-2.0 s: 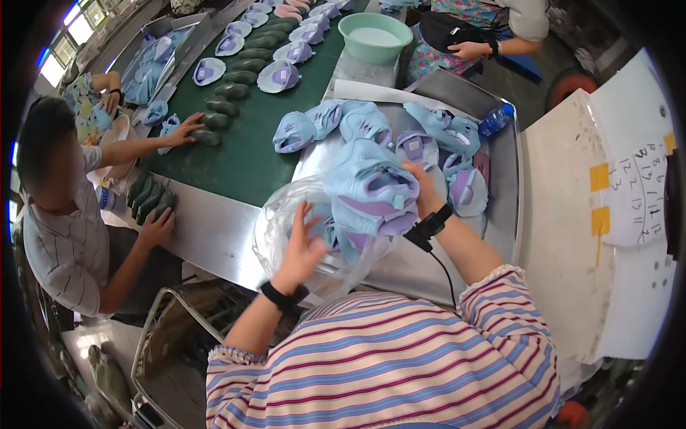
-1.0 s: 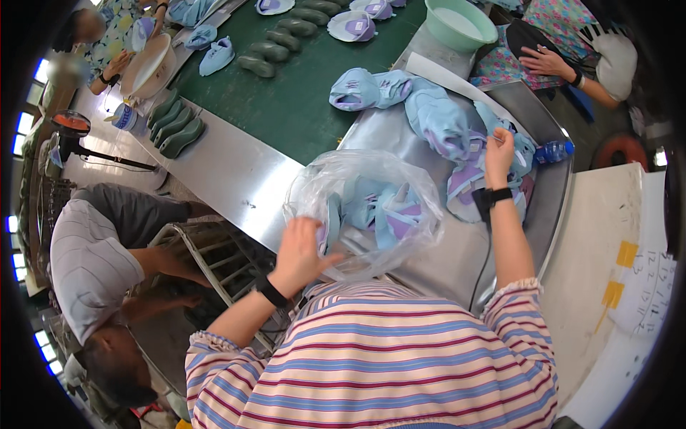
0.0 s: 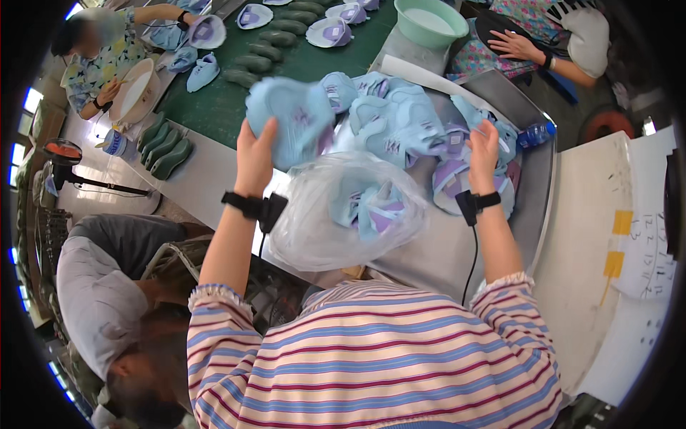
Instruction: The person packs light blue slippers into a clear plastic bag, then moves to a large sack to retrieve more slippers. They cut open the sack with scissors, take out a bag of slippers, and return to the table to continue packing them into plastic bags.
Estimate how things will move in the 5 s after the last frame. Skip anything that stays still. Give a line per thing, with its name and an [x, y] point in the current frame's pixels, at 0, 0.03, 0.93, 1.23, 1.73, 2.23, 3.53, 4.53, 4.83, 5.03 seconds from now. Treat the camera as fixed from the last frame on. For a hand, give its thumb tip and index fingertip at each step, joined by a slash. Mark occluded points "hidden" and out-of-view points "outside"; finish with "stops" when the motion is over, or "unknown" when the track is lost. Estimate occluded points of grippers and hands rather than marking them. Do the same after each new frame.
light blue shoe upper: [289, 118] [286, 112] [304, 111] stops
light blue shoe upper: hidden hidden [373, 221] [371, 206] [351, 171] [389, 179] [336, 145] [300, 208] [299, 134] [339, 166]
light blue shoe upper: [384, 211] [384, 211] [395, 218] [421, 209] [456, 186] [442, 152] [471, 153] stops
light blue shoe upper: hidden hidden hidden hidden [381, 202] hidden [376, 177] [404, 158] [414, 143] [389, 170]
left hand: [274, 126]/[271, 115] [272, 115]/[268, 103] [384, 209]/[383, 210] [367, 180]/[366, 177] [302, 155]/[307, 159] [366, 148]/[374, 153] [315, 131]/[311, 124] [288, 204]/[296, 199] [267, 142]/[272, 137] [312, 148]/[318, 139]
right hand: [464, 129]/[462, 124] [465, 126]/[467, 119] [387, 235]/[402, 206] [441, 207]/[427, 191] [484, 187]/[476, 172] [469, 162]/[465, 150] [506, 175]/[511, 173] [426, 156]/[421, 163] [452, 147]/[437, 144] [413, 149]/[400, 151]

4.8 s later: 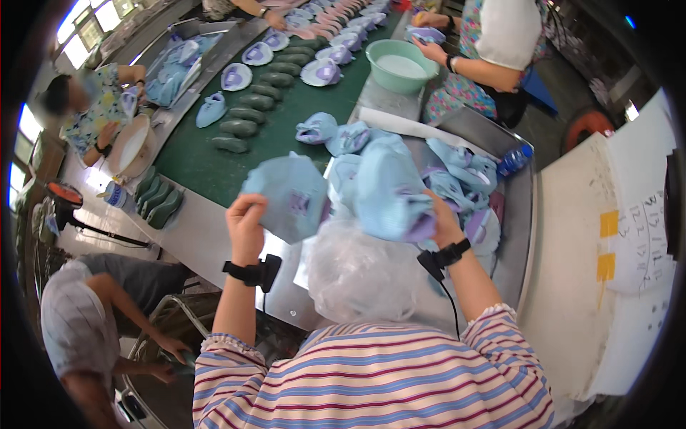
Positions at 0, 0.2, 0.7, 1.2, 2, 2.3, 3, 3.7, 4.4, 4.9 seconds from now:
light blue shoe upper: [287, 197] [325, 222] [205, 156] [183, 149] [183, 149] [183, 149] [183, 149] hidden hidden hidden
light blue shoe upper: [392, 193] [373, 220] [215, 170] [174, 163] [174, 163] [174, 163] [174, 163] hidden hidden hidden
clear plastic bag: [362, 273] [362, 273] [362, 273] [362, 273] [373, 256] [314, 282] [415, 250] outside outside outside
bunch of clear plastic bags: hidden hidden hidden hidden hidden hidden [534, 422] [534, 422] [534, 422] [541, 400]
left hand: [260, 205]/[264, 201] [300, 207]/[305, 199] [191, 149]/[184, 147] [326, 286]/[321, 260] [380, 323]/[405, 318] [258, 269]/[263, 258] [363, 231]/[368, 218] outside outside [531, 387]/[540, 380]
right hand: [428, 192]/[414, 191] [393, 198]/[382, 201] [376, 316]/[365, 290] [399, 280]/[395, 251] [342, 250]/[337, 236] [355, 305]/[346, 290] [481, 401]/[555, 347] outside outside outside

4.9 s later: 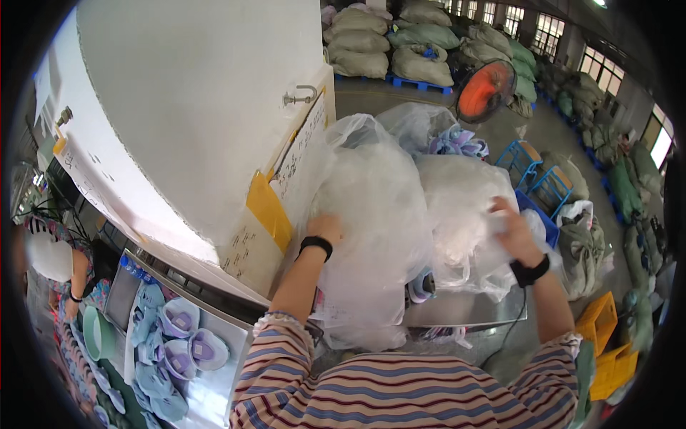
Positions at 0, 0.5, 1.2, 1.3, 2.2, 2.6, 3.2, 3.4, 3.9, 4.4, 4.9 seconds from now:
clear plastic bag: [477, 247] [469, 284] [502, 267] [500, 275] [480, 272] [483, 273] [535, 302] [533, 313] [494, 297] [479, 269] [490, 277]
bunch of clear plastic bags: [367, 209] [384, 212] [448, 184] [454, 217] [387, 212] [405, 211] [383, 214] [383, 204] [384, 219] [415, 199] [443, 159]
left hand: [340, 236]/[335, 221] [444, 278]/[455, 251] [467, 196]/[467, 185] [476, 224]/[474, 212] [344, 181]/[341, 171] [395, 221]/[399, 215] [358, 196]/[351, 185] [378, 186]/[365, 168] [388, 210]/[385, 200] [378, 191]/[375, 193] [440, 66]/[436, 50]
right hand: [498, 234]/[493, 205] [470, 280]/[462, 258] [502, 241]/[514, 235] [501, 273]/[504, 262] [462, 218]/[449, 212] [462, 245]/[450, 212] [544, 287]/[538, 281] [535, 293]/[528, 284] [494, 281]/[465, 257] [471, 209]/[463, 181] [489, 239]/[479, 192]

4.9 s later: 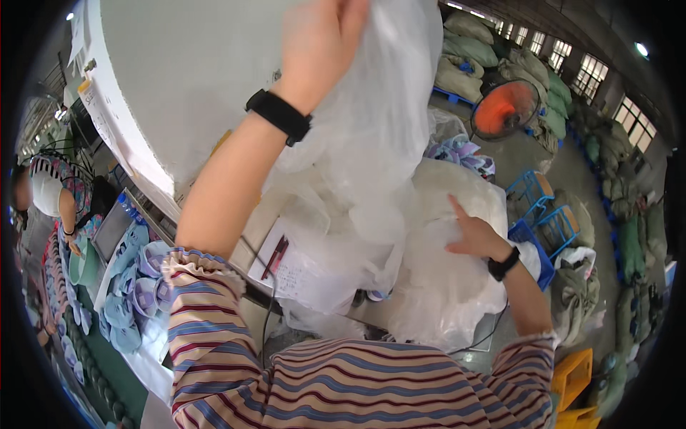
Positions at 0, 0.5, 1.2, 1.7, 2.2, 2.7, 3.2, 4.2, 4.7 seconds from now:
bunch of clear plastic bags: [375, 139] [472, 283] [466, 269] [428, 264] [493, 296] [519, 278] [467, 287] [535, 288] [498, 301]
left hand: [383, 47]/[381, 32] [396, 227]/[400, 219] [330, 124]/[338, 120] [460, 282]/[482, 250] [417, 247]/[422, 245] [363, 237]/[360, 229] [303, 99]/[311, 75] [332, 209]/[335, 197] [332, 176]/[332, 166]
right hand: [452, 249]/[452, 197] [548, 292]/[556, 283] [518, 298]/[516, 274] [474, 288]/[474, 257] [564, 301]/[567, 294] [513, 304]/[515, 286] [489, 284]/[475, 239] [568, 292]/[580, 270] [539, 309]/[547, 284]

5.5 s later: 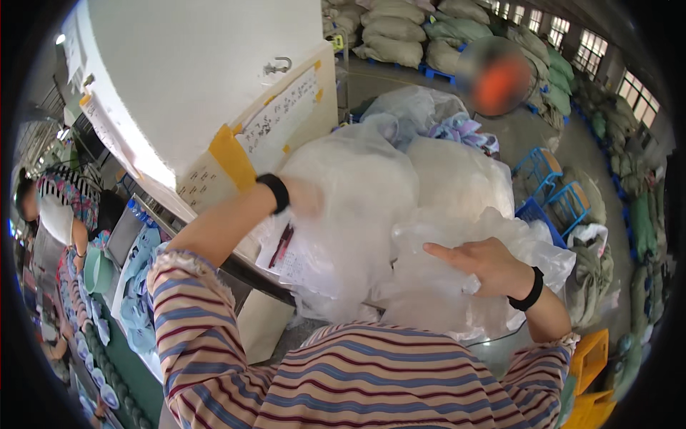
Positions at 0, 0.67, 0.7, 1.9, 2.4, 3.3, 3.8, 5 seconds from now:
bunch of clear plastic bags: [472, 279] [450, 243] [446, 249] [512, 262] [454, 265] [436, 240] [527, 290] [513, 279]
left hand: [330, 168]/[336, 152] [320, 85]/[337, 88] [333, 85]/[353, 87] [347, 216]/[345, 204] [355, 195]/[354, 189] [438, 121]/[438, 97] [343, 190]/[347, 173] [354, 174]/[349, 156]
right hand: [467, 281]/[429, 241] [472, 212]/[458, 152] [476, 220]/[470, 148] [528, 303]/[527, 281] [428, 256]/[399, 218] [484, 251]/[492, 186] [596, 299]/[602, 284] [581, 291]/[586, 271]

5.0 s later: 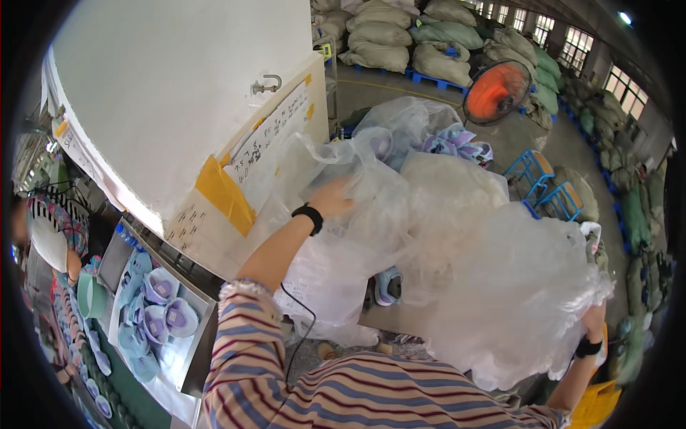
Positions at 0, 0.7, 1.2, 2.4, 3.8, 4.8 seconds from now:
bunch of clear plastic bags: [514, 295] [489, 298] [501, 304] [504, 316] [481, 303] [483, 300]
left hand: [352, 197]/[347, 178] [377, 60]/[384, 46] [403, 202]/[409, 188] [361, 220]/[359, 217] [415, 154]/[420, 138] [491, 141]/[470, 133]
right hand: [581, 303]/[586, 283] [533, 309]/[537, 264] [568, 328]/[574, 310] [556, 330]/[565, 301] [528, 326]/[523, 296] [547, 312]/[545, 281]

